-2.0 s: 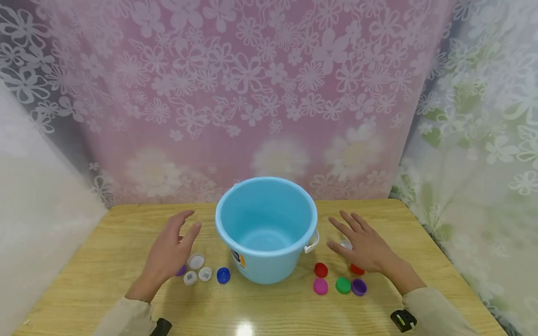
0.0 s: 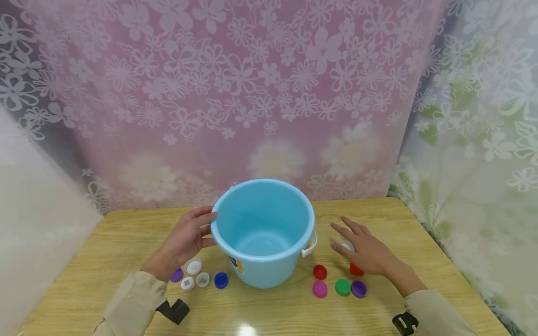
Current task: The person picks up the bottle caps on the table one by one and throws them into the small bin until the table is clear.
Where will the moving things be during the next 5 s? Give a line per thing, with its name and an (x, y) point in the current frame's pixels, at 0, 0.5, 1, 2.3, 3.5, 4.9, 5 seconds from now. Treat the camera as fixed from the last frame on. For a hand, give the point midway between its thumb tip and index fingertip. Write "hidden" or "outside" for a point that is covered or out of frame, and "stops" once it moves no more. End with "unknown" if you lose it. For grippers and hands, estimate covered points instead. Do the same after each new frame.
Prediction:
white bottle cap: (347, 247) (347, 247) (347, 247) (345, 247) (347, 221) (319, 185) (315, 185)
right hand: (337, 235) (343, 237) (346, 244) (346, 248) (349, 220) (323, 186) (319, 186)

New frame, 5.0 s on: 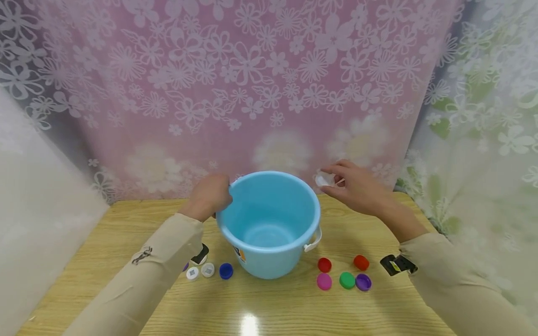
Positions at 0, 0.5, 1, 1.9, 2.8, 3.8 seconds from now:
white bottle cap: (323, 180) (299, 188) (278, 200) (274, 208) (276, 213) (276, 214)
right hand: (326, 180) (302, 189) (281, 201) (277, 209) (278, 213) (279, 215)

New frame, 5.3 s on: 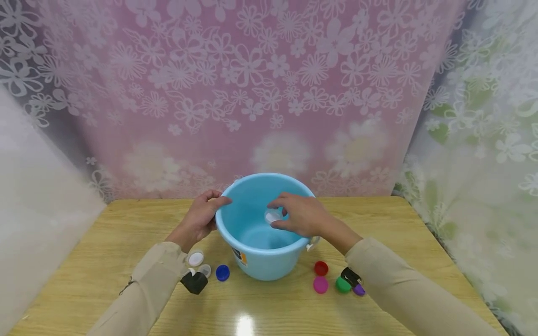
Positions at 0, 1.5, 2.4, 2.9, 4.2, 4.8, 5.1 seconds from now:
white bottle cap: (273, 217) (280, 234) stops
right hand: (275, 216) (275, 214) (350, 209) (364, 256) (353, 265) (354, 264) (356, 254)

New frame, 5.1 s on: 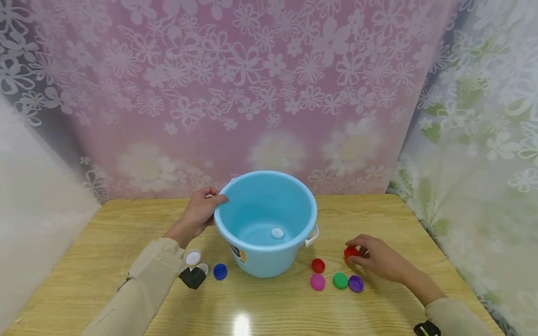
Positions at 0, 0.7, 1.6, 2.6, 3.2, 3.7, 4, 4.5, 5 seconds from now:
red bottle cap: (351, 253) (346, 199) (305, 177) (270, 187) (270, 192) (272, 198) (273, 199) (265, 228) (265, 228)
right hand: (352, 251) (349, 200) (309, 179) (272, 189) (271, 196) (272, 201) (272, 203) (273, 204) (278, 188)

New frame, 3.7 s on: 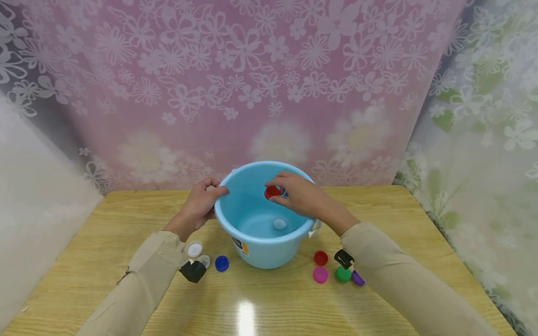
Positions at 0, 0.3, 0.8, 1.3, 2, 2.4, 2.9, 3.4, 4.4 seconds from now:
red bottle cap: (272, 193) (273, 194) (264, 226) (264, 226) hidden hidden hidden hidden hidden
right hand: (274, 195) (274, 196) (275, 197) (280, 181) (348, 189) (366, 230) (362, 271) (357, 277) (357, 273)

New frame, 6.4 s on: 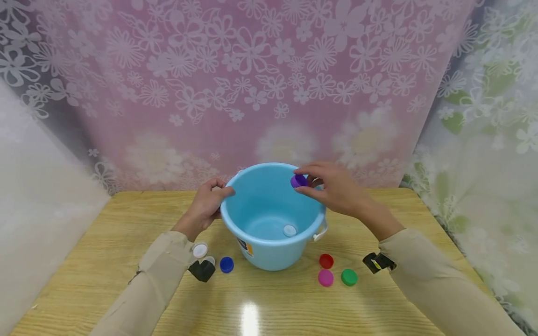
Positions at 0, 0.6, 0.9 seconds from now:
purple bottle cap: (298, 182) (280, 186) (279, 191)
right hand: (302, 185) (281, 189) (281, 193)

